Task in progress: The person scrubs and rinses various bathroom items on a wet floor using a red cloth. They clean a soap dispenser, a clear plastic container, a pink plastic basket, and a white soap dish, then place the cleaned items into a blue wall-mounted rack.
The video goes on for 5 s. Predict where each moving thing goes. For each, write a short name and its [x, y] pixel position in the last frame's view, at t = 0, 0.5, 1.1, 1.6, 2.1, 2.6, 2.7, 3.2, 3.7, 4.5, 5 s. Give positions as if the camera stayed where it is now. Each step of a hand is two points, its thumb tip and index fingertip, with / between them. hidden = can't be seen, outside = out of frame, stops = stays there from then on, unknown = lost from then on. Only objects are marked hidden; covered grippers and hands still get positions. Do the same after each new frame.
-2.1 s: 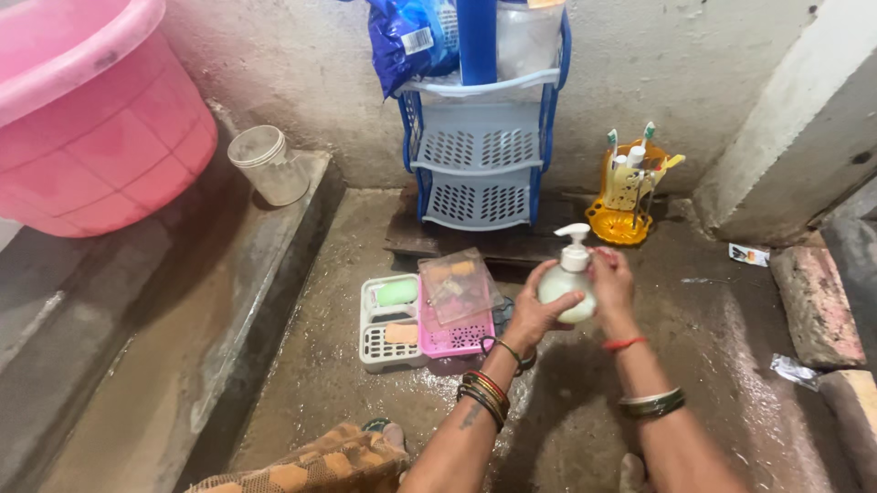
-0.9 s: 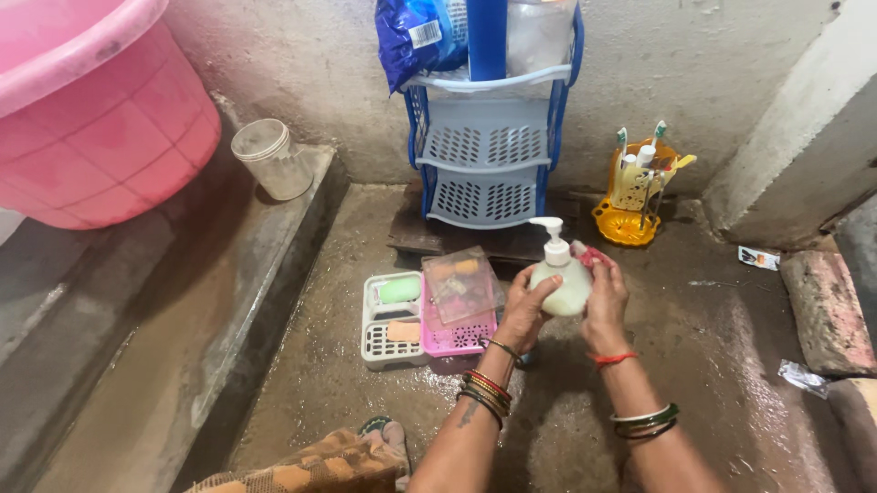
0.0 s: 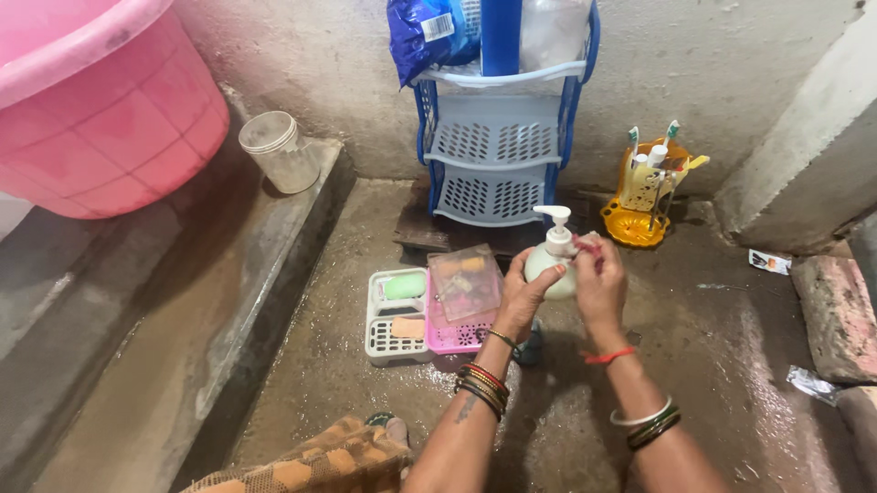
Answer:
white pump soap dispenser: [552, 263] [552, 260] [559, 266] [553, 269] [577, 286] [569, 264] [569, 261] [564, 267] [578, 254] [583, 251] [580, 223]
red cloth: [586, 248] [581, 249] [588, 243] [585, 245] [592, 256] [543, 243] [531, 241] [544, 236] [552, 239] [568, 304] [567, 331]
left hand: [558, 269]/[539, 250] [555, 262]/[539, 253] [553, 265]/[544, 255] [545, 262]/[544, 253] [571, 284]/[568, 254] [547, 242]/[541, 243] [535, 241]/[521, 239] [559, 233]/[548, 230] [552, 234]/[544, 235] [572, 304]/[558, 293] [577, 254]/[552, 224]
right hand: [586, 249]/[579, 241] [578, 258]/[580, 244] [591, 238]/[581, 234] [587, 241]/[582, 231] [614, 234]/[574, 252] [589, 249]/[580, 240] [600, 244]/[586, 237] [580, 255]/[577, 244] [598, 238]/[597, 229] [572, 255]/[592, 236] [578, 237]/[584, 212]

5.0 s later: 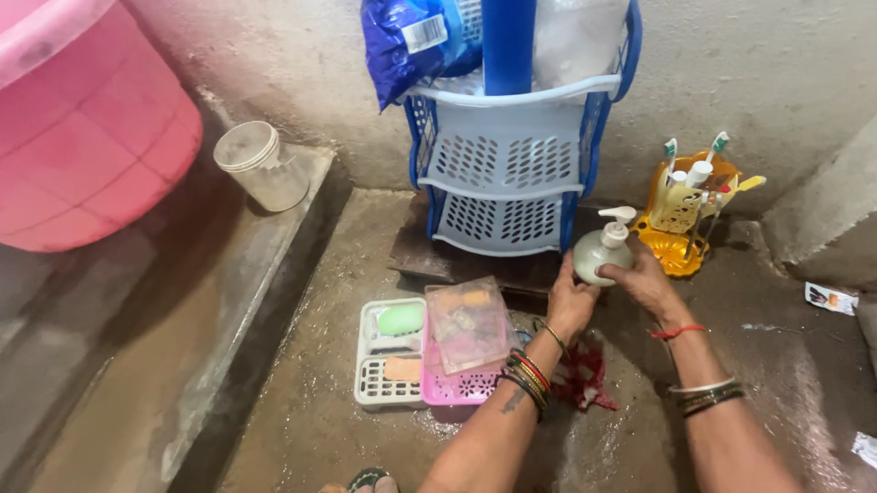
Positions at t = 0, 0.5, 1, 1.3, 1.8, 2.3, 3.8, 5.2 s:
red cloth: [582, 377] [582, 377] [582, 377] [582, 377] [582, 377] [566, 367] [484, 315] [472, 311]
flat clear plastic lid: [469, 323] [469, 323] [469, 323] [469, 323] [469, 323] [469, 323] [462, 317] [531, 332]
left hand: [598, 288]/[570, 250] [596, 282]/[578, 256] [604, 289]/[572, 258] [604, 287]/[573, 258] [593, 292]/[577, 260] [552, 334]/[549, 322] [445, 305]/[432, 305] [480, 315]/[493, 287]
right hand: [600, 270]/[607, 239] [611, 263]/[618, 225] [589, 265]/[613, 226] [593, 270]/[620, 220] [600, 285]/[628, 241] [556, 366]/[553, 343] [504, 296]/[500, 297] [498, 328]/[483, 296]

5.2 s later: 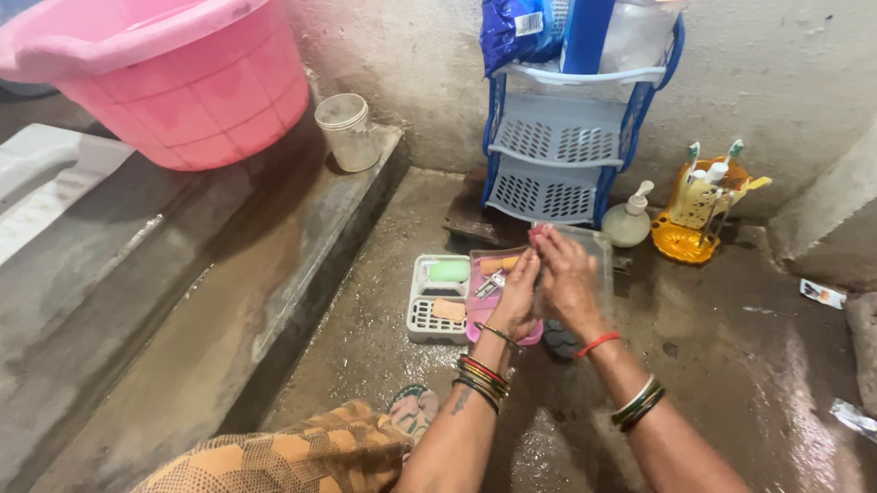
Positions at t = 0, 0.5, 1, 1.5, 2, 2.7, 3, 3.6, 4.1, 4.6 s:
red cloth: [537, 238] [561, 225] [543, 242] [583, 231] [595, 265] [539, 240] [578, 226] [551, 232] [539, 275] [529, 256]
flat clear plastic lid: [578, 267] [568, 270] [538, 248] [544, 255] [565, 259] [549, 265] [565, 272] [574, 270] [545, 254] [535, 251]
left hand: [536, 253]/[546, 236] [536, 263]/[543, 246] [502, 249]/[510, 236] [508, 252]/[520, 243] [545, 241]/[534, 241] [510, 239]/[537, 239] [530, 252]/[550, 241] [536, 244]/[554, 242] [506, 242]/[519, 229] [491, 234]/[507, 228]
right hand: [549, 266]/[540, 239] [571, 257]/[566, 229] [560, 269]/[557, 243] [586, 253]/[586, 237] [590, 243]/[585, 233] [535, 264]/[537, 251] [567, 250]/[570, 226] [553, 262]/[543, 240] [540, 265]/[531, 252] [528, 288]/[527, 265]

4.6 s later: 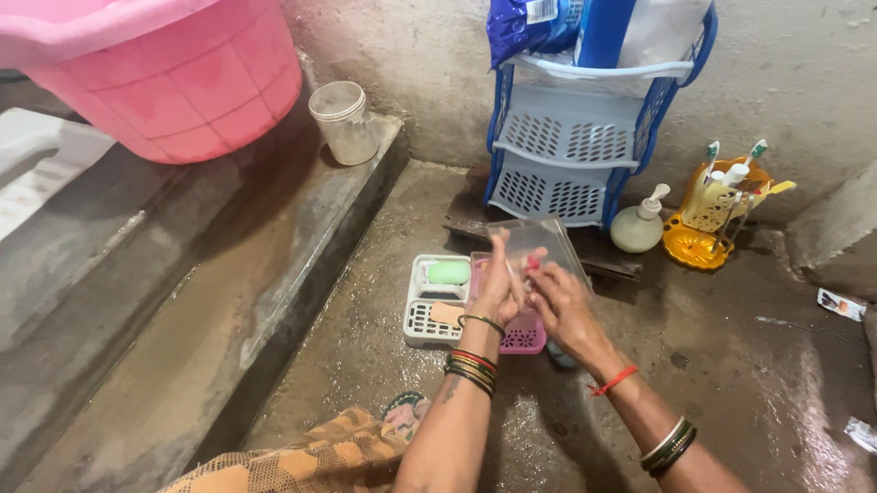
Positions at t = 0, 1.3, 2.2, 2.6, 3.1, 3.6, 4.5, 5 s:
red cloth: [534, 266] [523, 269] [670, 348] [654, 341] [547, 303] [541, 309] [616, 377] [627, 396]
flat clear plastic lid: [540, 257] [544, 254] [702, 363] [679, 360] stops
clear plastic box: [485, 281] [485, 281] [485, 281] [485, 281] [503, 287] [506, 291] [581, 321] [628, 340]
left hand: [492, 236]/[510, 230] [508, 244]/[521, 232] [665, 345]/[651, 325] [640, 324]/[623, 306] [512, 276]/[507, 265] [481, 293]/[471, 279] [601, 309]/[598, 277] [599, 312]/[594, 283]
right hand: [532, 298]/[531, 273] [528, 300]/[523, 275] [679, 334]/[671, 328] [660, 323]/[650, 317] [549, 290]/[548, 292] [533, 305]/[535, 306] [609, 352]/[608, 363] [613, 370]/[597, 366]

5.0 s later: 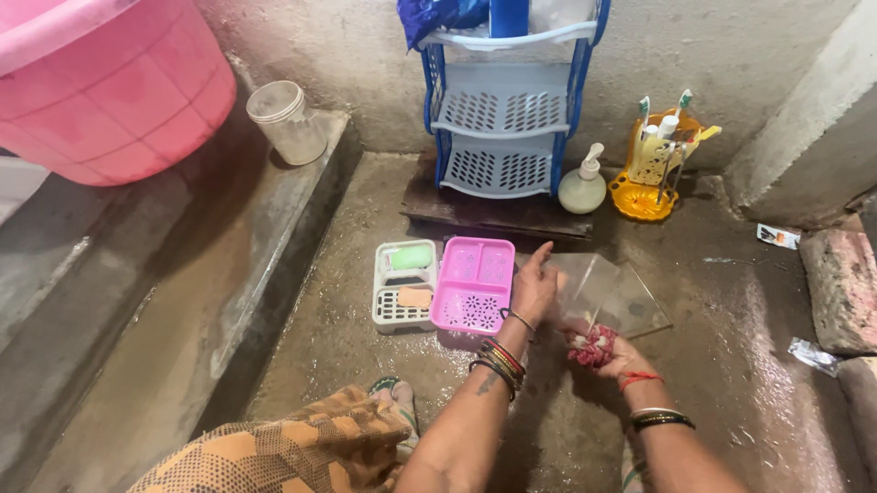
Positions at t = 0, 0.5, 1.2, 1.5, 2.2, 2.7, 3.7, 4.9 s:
red cloth: [592, 345] [591, 344] [627, 249] [555, 228] [586, 242] [596, 245] [616, 252] [537, 209]
clear plastic box: [582, 290] [576, 271] [556, 255] [566, 249] [575, 270] [577, 279] [572, 253] [544, 204]
pink plastic soap tray: [473, 285] [474, 284] [492, 288] stops
left hand: [554, 268]/[548, 241] [543, 277]/[519, 278] [523, 254]/[511, 251] [533, 245]/[524, 232] [565, 262]/[548, 229] [572, 274]/[548, 230] [523, 229]/[511, 215] [538, 228]/[534, 208]
right hand: [577, 322]/[562, 321] [587, 316]/[571, 311] [652, 232]/[644, 236] [543, 256]/[546, 231] [593, 233]/[580, 220] [592, 235]/[581, 230] [610, 203]/[604, 197] [542, 222]/[538, 208]

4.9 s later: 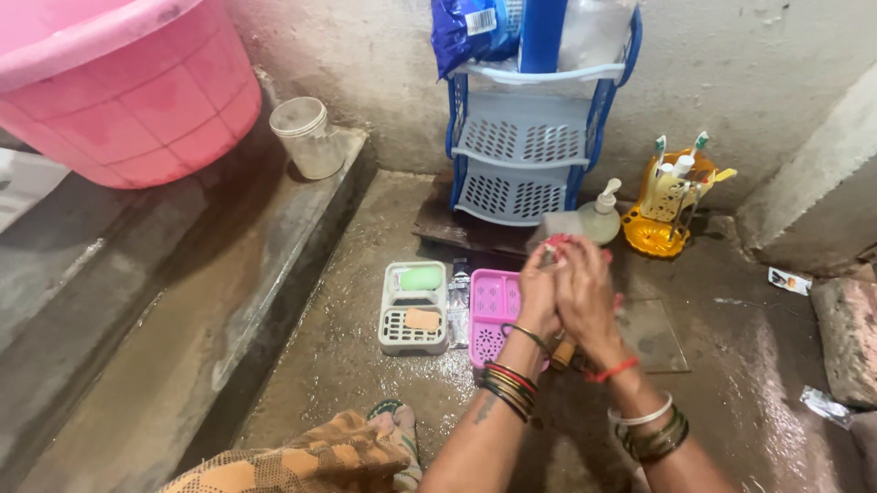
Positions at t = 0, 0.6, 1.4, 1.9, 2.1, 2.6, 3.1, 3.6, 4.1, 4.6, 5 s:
red cloth: [559, 246] [555, 255] [630, 300] [630, 291] [632, 267] [580, 263] [554, 284] [583, 276] [614, 308] [559, 246] [575, 260]
clear plastic box: [560, 240] [551, 239] [581, 264] [581, 272] [598, 279] [556, 281] [566, 268] [579, 272] [581, 270] [576, 262] [559, 266]
left hand: [555, 264]/[551, 243] [542, 259]/[539, 241] [534, 272]/[540, 258] [527, 277]/[527, 266] [527, 266]/[517, 253] [552, 257]/[550, 252] [531, 251]/[536, 247] [609, 317]/[612, 292] [612, 294]/[609, 283] [604, 271]/[605, 257] [567, 254]/[552, 240]
right hand: [564, 260]/[560, 245] [551, 273]/[556, 254] [640, 238]/[634, 241] [632, 250]/[631, 245] [625, 249]/[636, 240] [603, 231]/[581, 234] [599, 261]/[603, 255] [618, 258]/[621, 247] [615, 256]/[617, 247] [611, 253]/[611, 242] [595, 263]/[596, 253]

